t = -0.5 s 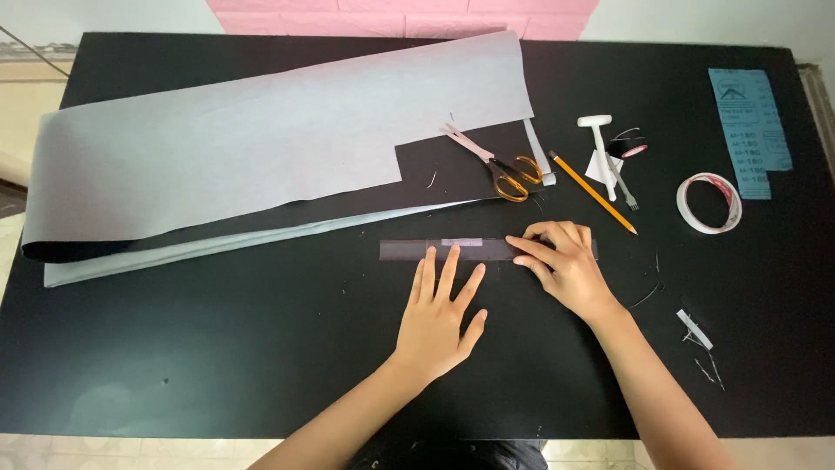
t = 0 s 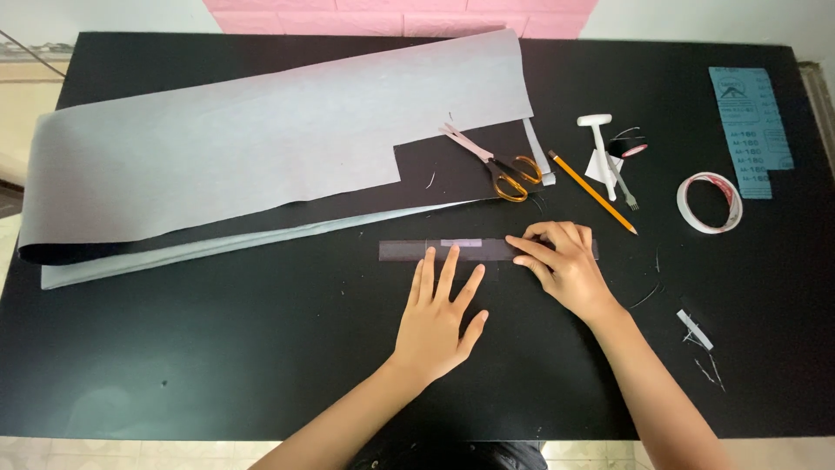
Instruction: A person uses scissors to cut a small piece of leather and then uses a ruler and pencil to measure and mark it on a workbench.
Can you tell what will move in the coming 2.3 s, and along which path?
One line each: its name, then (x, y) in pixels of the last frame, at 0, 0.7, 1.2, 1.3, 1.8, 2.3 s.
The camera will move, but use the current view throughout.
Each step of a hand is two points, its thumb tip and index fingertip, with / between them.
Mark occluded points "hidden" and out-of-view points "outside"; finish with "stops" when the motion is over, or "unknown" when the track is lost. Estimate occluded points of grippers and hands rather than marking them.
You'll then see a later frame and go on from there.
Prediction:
yellow pencil: (592, 192) (592, 192) (598, 174) (639, 149) (520, 215) (551, 219)
right hand: (515, 257)/(511, 242) (516, 256)/(512, 243) (615, 196)/(623, 194) (639, 173)/(644, 176) (492, 194)/(474, 197) (530, 189)/(496, 209)

